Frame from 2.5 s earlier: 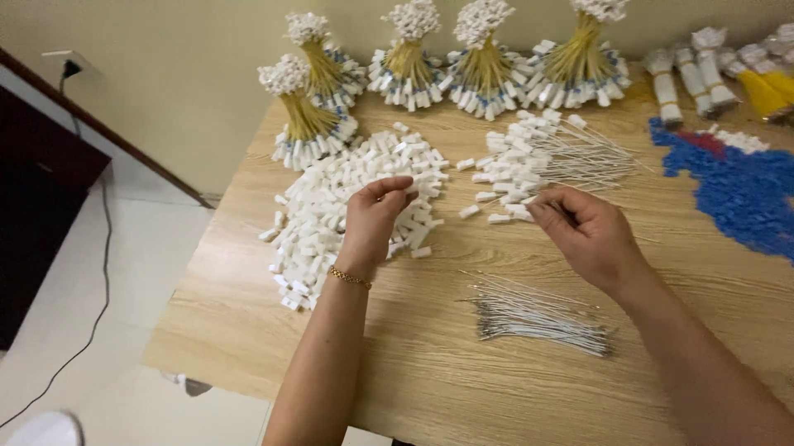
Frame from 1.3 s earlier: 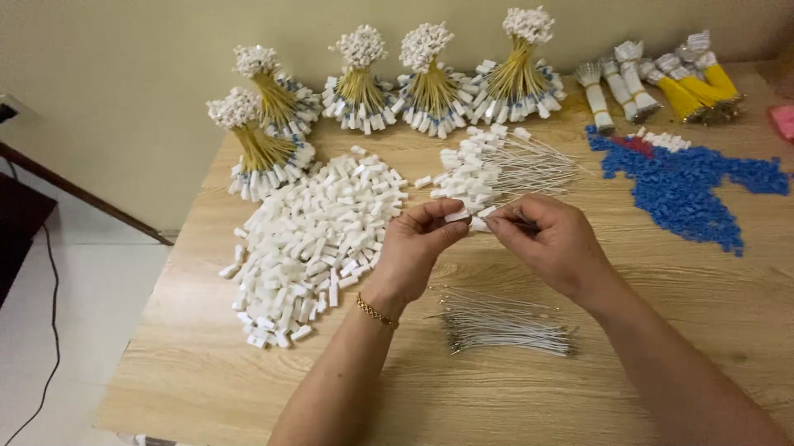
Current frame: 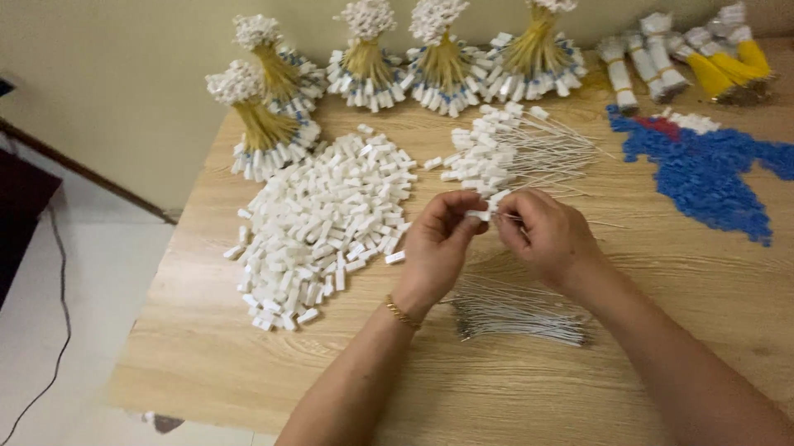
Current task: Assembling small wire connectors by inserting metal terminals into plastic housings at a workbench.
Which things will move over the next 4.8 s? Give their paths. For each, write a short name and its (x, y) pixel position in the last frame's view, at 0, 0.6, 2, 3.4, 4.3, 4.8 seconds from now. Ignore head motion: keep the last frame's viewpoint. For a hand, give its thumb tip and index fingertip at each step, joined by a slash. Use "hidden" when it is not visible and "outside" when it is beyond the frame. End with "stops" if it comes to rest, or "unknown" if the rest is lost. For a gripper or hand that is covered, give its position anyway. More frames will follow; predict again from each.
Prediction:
few white wires with metal terminals: (506, 217) (521, 192) (520, 206) (508, 210) (534, 178) (512, 205)
white plastic connector housing: (479, 216) (493, 199) hidden hidden hidden hidden
white plastic connector housing: (395, 258) hidden (474, 208) (481, 212) (505, 188) hidden
left hand: (477, 218)/(479, 199) (404, 268)/(400, 251) (456, 201)/(459, 197) (467, 209)/(470, 194) (416, 236)/(411, 220) (450, 199)/(458, 193)
right hand: (499, 222)/(505, 213) (520, 192)/(515, 184) (504, 210)/(500, 204) (501, 218)/(505, 215) (531, 184)/(539, 172) (505, 212)/(495, 201)

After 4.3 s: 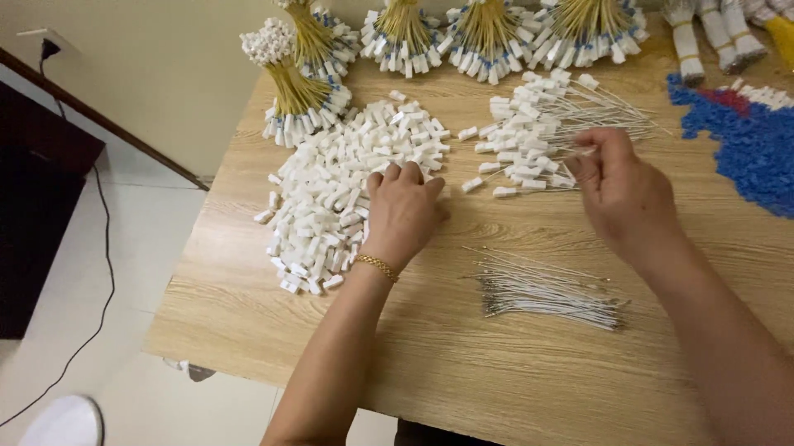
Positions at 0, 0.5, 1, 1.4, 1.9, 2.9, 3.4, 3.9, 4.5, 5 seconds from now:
bunch of white wires with metal terminals: (546, 282) (546, 282) (546, 282) (546, 282) (546, 282) (546, 282) (535, 283) (533, 289) (529, 291) (561, 229)
pile of loose white wires: (548, 306) (548, 306) (548, 306) (548, 306) (548, 306) (548, 306) (548, 306) (548, 306) (549, 311) (557, 321)
few white wires with metal terminals: (578, 152) (552, 181) (549, 184) (543, 186) (537, 187) (537, 187) (608, 217) (608, 217) (608, 217) hidden
white plastic connector housing: hidden (490, 169) (506, 180) (508, 183) (514, 188) (522, 185) (567, 171) stops
left hand: (445, 210)/(441, 192) (485, 172)/(493, 166) (495, 178)/(508, 174) (496, 179)/(511, 173) (502, 184)/(513, 180) (509, 179)/(515, 174) (420, 225)/(419, 211) (448, 255)/(442, 236) (489, 333)/(504, 307) (528, 322)/(539, 287)
right hand: (575, 159)/(585, 145) (545, 187)/(534, 176) (546, 188)/(544, 185) (540, 193)/(539, 193) (537, 195)/(543, 197) (539, 191)/(541, 188) (506, 286)/(518, 259) (511, 296)/(523, 282) (525, 293)/(532, 286) (553, 223)/(543, 220)

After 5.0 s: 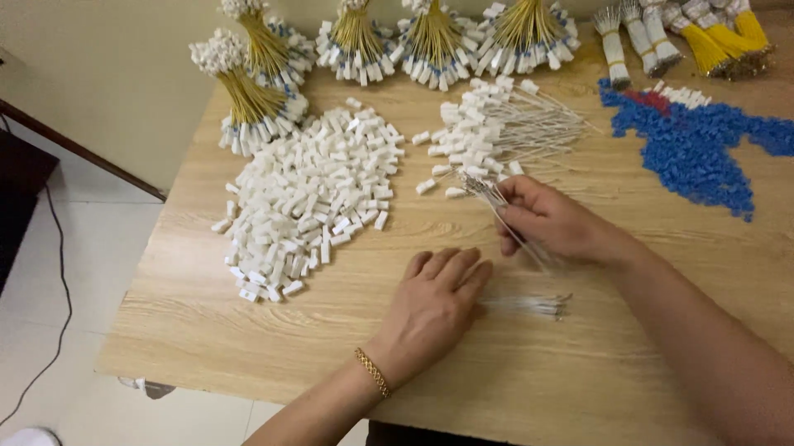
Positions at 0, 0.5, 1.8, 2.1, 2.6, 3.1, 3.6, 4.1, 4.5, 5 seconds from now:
bunch of white wires with metal terminals: (509, 217) (545, 183) (495, 159) (492, 171) (505, 163) (502, 173) (501, 181) (493, 190) (499, 188) (505, 187)
white plastic connector housing: (381, 219) (381, 219) (381, 219) (401, 206) (441, 180) (454, 180) (459, 184) (461, 190) (469, 188) (472, 188)
left hand: (479, 303)/(486, 269) (473, 299)/(487, 279) (371, 192)/(370, 192) (380, 230)/(372, 223) (444, 192)/(447, 173) (439, 181)/(452, 171) (440, 183)/(455, 176) (442, 183)/(455, 178) (449, 186)/(459, 180) (455, 186)/(464, 181)
right hand: (500, 211)/(492, 209) (534, 180)/(517, 193) (483, 167)/(496, 183) (471, 184)/(470, 185) (477, 172)/(479, 175) (481, 188)/(485, 179) (481, 195)/(484, 183) (476, 202)/(477, 193) (490, 201)/(489, 182) (493, 185)/(492, 190)

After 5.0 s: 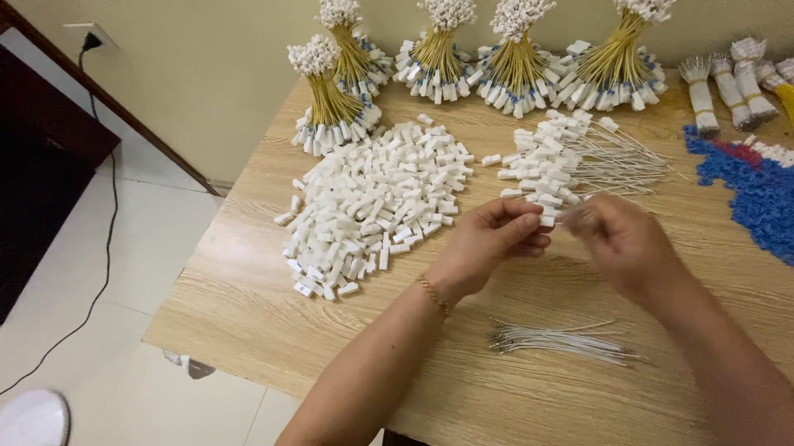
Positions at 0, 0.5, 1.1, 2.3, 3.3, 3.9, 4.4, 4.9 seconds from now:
bunch of white wires with metal terminals: (586, 224) (651, 175) (604, 207) (592, 216) (585, 229) (579, 229) (579, 234) (707, 140)
white plastic connector housing: (547, 221) (535, 242) stops
white plastic connector housing: hidden hidden (479, 196) (535, 216) (536, 216) (545, 225) (547, 226) (536, 226)
left hand: (531, 217)/(539, 213) (459, 211)/(463, 198) (483, 202)/(480, 188) (527, 216)/(539, 205) (523, 214)/(537, 208) (533, 222)/(544, 217) (534, 225)/(542, 220) (555, 240)/(556, 228)
right hand: (571, 221)/(566, 225) (634, 179)/(647, 181) (575, 210)/(569, 221) (571, 229)/(572, 222) (562, 237)/(570, 227) (563, 236)/(567, 224) (560, 242)/(561, 225) (707, 132)/(686, 143)

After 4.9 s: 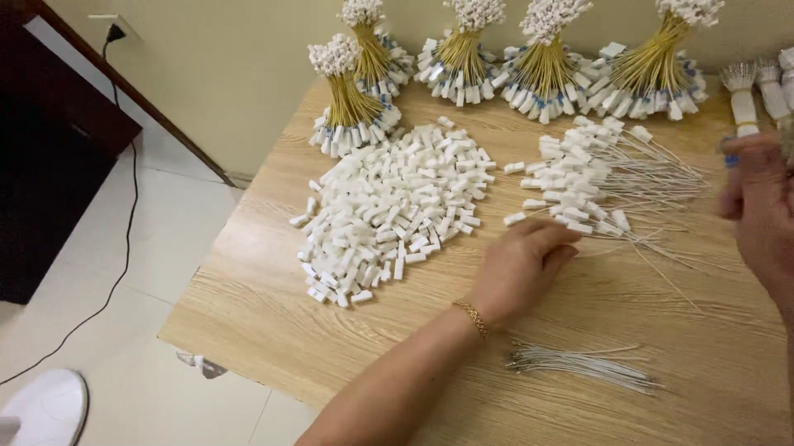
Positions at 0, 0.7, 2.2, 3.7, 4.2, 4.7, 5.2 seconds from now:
bunch of white wires with metal terminals: (748, 155) (634, 205) (625, 226) (609, 224) (788, 146) (666, 192) (630, 204)
white plastic connector housing: (555, 236) (539, 236) hidden hidden hidden hidden hidden
white plastic connector housing: hidden hidden (566, 202) (580, 210) hidden hidden hidden
left hand: (576, 252)/(577, 239) (482, 206)/(489, 198) (550, 203)/(551, 195) (569, 214)/(565, 209) (537, 200)/(528, 181) (468, 172)/(466, 167) (578, 209)/(585, 204)
right hand: (750, 147)/(724, 157) (603, 217)/(597, 213) (596, 230)/(604, 210) (594, 231)/(603, 229) (765, 135)/(741, 171) (633, 201)/(622, 203) (606, 216)/(602, 216)

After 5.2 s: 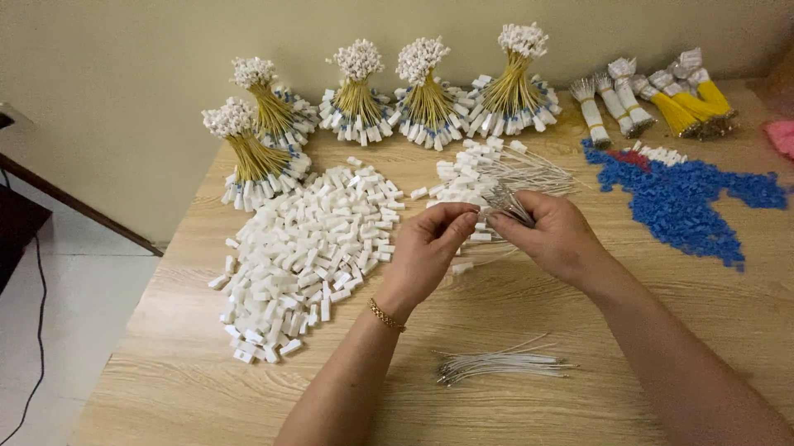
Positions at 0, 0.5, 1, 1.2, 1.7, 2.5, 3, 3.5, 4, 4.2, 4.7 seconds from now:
bunch of white wires with metal terminals: (511, 207) (513, 208) (509, 211) (506, 215) (502, 220) (499, 227) (510, 214) (580, 155) (526, 198) (512, 198) (521, 207)
white plastic connector housing: (481, 216) (473, 221) (459, 219) (459, 219) (469, 228) (467, 226) (484, 222) hidden hidden hidden hidden
white plastic connector housing: hidden hidden hidden hidden hidden hidden hidden (419, 254) (419, 254) (427, 243) (452, 213)
left hand: (470, 219)/(477, 213) (461, 219)/(471, 217) (443, 207)/(463, 212) (441, 208)/(463, 213) (452, 215)/(471, 219) (450, 213)/(467, 219) (470, 216)/(478, 223) (406, 203)/(407, 199) (420, 228)/(418, 217) (425, 258)/(422, 249) (454, 217)/(459, 209)
right hand: (494, 221)/(494, 221) (491, 226)/(490, 223) (496, 225)/(502, 225) (492, 232)/(494, 223) (490, 235)/(492, 227) (491, 239)/(490, 223) (508, 224)/(503, 221) (574, 150)/(579, 165) (506, 215)/(503, 212) (502, 216)/(502, 223) (500, 224)/(495, 221)

